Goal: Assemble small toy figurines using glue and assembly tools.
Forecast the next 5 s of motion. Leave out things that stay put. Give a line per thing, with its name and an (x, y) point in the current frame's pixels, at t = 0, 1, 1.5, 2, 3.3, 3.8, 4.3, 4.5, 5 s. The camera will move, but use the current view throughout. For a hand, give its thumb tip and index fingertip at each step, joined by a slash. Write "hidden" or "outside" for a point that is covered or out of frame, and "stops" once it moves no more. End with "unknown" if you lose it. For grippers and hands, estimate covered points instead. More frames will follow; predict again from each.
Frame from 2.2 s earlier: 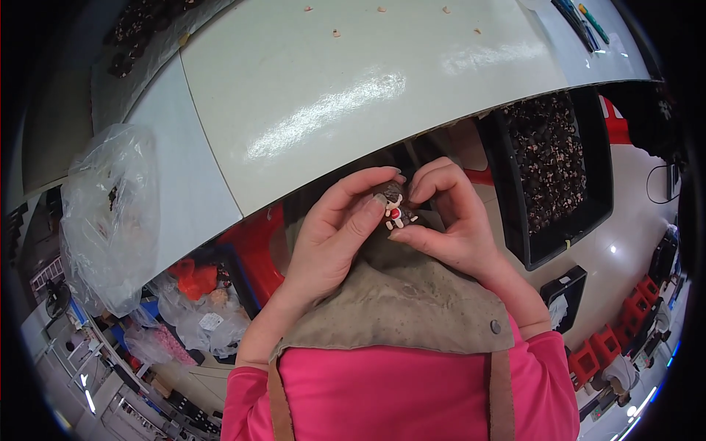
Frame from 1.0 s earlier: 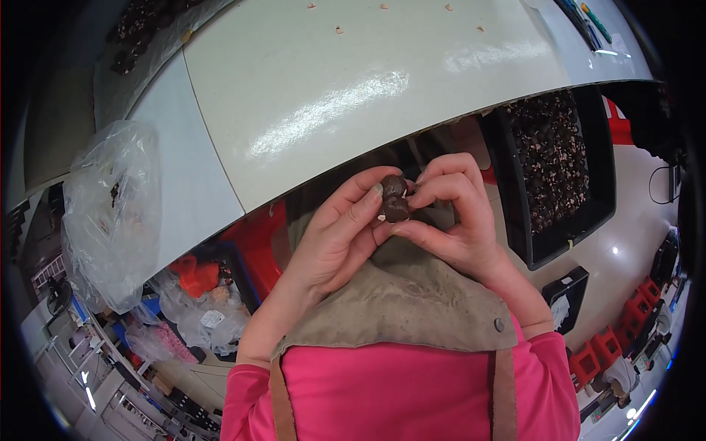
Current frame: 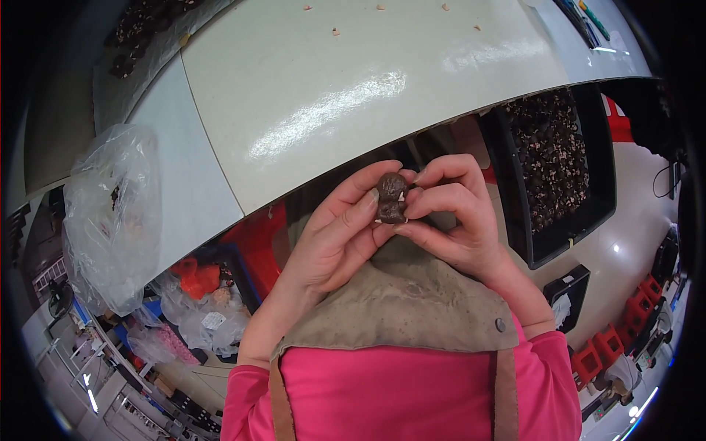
small brown monkey figurine: (392, 198) (389, 198) (386, 200) (388, 199) (386, 199) (388, 200) (390, 206) (395, 224) (394, 219)
left hand: (367, 195)/(392, 160) (365, 193)/(387, 163) (365, 202)/(380, 166) (385, 224)/(380, 171) (368, 202)/(380, 164) (372, 201)/(384, 163) (380, 218)/(387, 168) (384, 223)/(394, 180) (399, 239)/(401, 185)
right hand: (402, 226)/(412, 210) (400, 222)/(408, 200) (397, 223)/(400, 206) (401, 217)/(409, 189) (393, 224)/(399, 204) (391, 225)/(399, 205) (402, 230)/(408, 210) (415, 208)/(407, 194) (416, 213)/(408, 198)

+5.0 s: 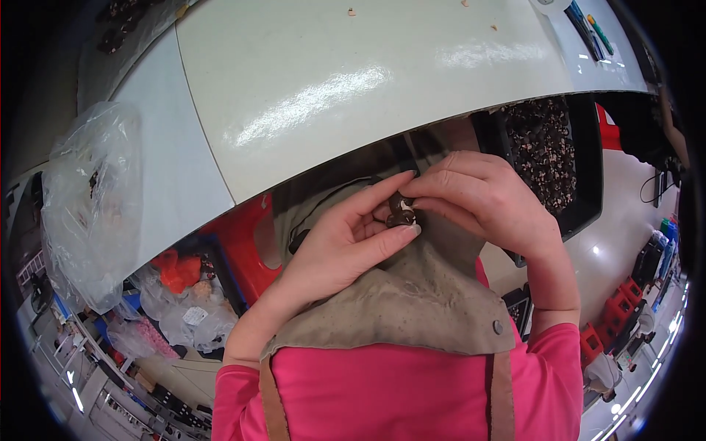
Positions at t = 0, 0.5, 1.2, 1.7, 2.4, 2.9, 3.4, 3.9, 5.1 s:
small brown monkey figurine: (403, 212) (411, 215) (388, 210) (379, 205) (390, 221) (391, 224) (389, 227) (388, 228) (400, 227)
white glue bottle with yellow nozzle: (549, 4) (549, 4) (549, 4) (610, 124) (495, 214) (493, 216) (493, 222) hidden (601, 147)
left hand: (408, 232)/(408, 177) (418, 233)/(417, 184) (389, 239)/(389, 172) (381, 237)/(381, 165) (387, 253)/(396, 182) (390, 257)/(398, 187) (389, 257)/(399, 191) (386, 257)/(397, 192) (396, 253)/(410, 189)
right hand: (426, 206)/(420, 190) (431, 212)/(425, 195) (588, 24)/(603, 17) (583, 140)/(591, 91) (487, 259)/(511, 198) (485, 261)/(514, 203) (486, 262)/(519, 206) unknown

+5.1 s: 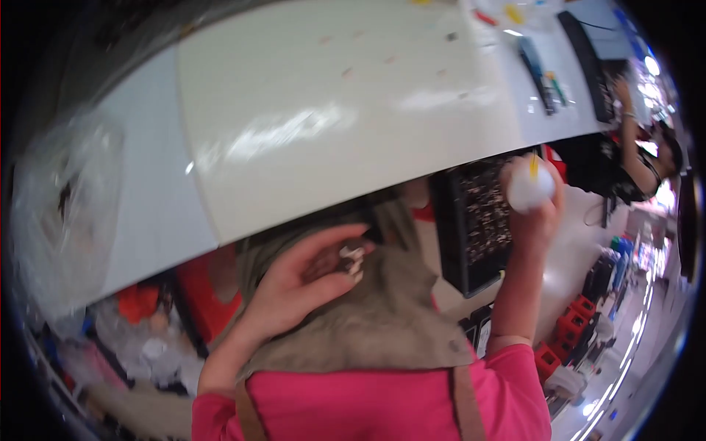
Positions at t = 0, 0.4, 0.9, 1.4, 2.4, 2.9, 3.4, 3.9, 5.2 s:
small brown monkey figurine: (351, 259) (339, 267) (371, 261) (373, 270) (363, 267) (357, 262) (356, 260) (358, 247) (354, 249)
white glue bottle with yellow nozzle: (531, 186) (515, 62) (515, 72) stops
left hand: (348, 281)/(359, 227) (337, 284)/(346, 230) (368, 276)/(357, 203) (369, 277)/(355, 205) (366, 270)/(353, 211) (352, 259)/(352, 210) (349, 258)/(349, 211) (362, 271)/(353, 208) (336, 246)/(348, 213)
right hand: (523, 192)/(512, 159) (503, 61)/(513, 56) (375, 287)/(393, 232) (366, 290)/(378, 255) unknown

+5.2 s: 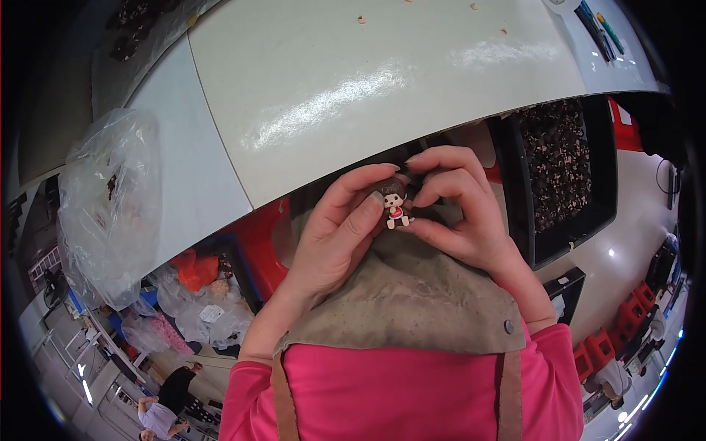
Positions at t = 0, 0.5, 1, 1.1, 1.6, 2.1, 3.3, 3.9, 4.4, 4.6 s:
left hand: (371, 201)/(386, 164) (372, 202)/(390, 165) (366, 195)/(392, 166) (364, 194)/(393, 165) (365, 185)/(391, 170) (381, 189)/(401, 181) outside outside (345, 200)/(377, 178) (344, 201)/(371, 187)
right hand: (407, 226)/(426, 202) (409, 224)/(422, 206) (408, 222)/(420, 206) (408, 222)/(420, 206) (406, 229)/(422, 200) (414, 224)/(418, 191) (571, 139)/(568, 138) (444, 74)/(448, 76) (402, 233)/(410, 196) (396, 234)/(403, 208)

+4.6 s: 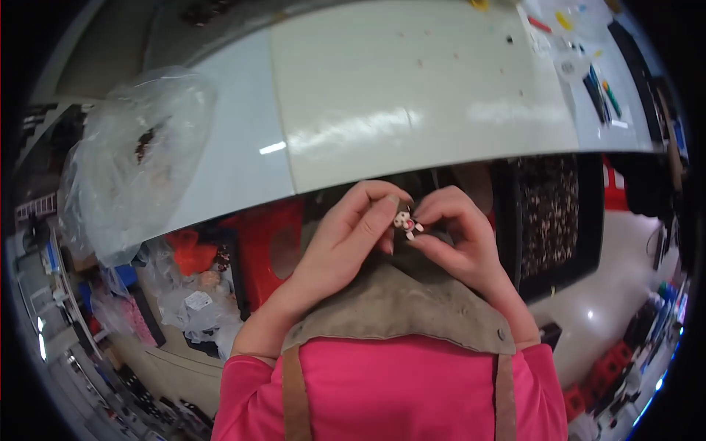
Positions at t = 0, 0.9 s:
small brown monkey figurine: (406, 222) (420, 225)
left hand: (389, 203)/(406, 200) (404, 213)/(419, 193)

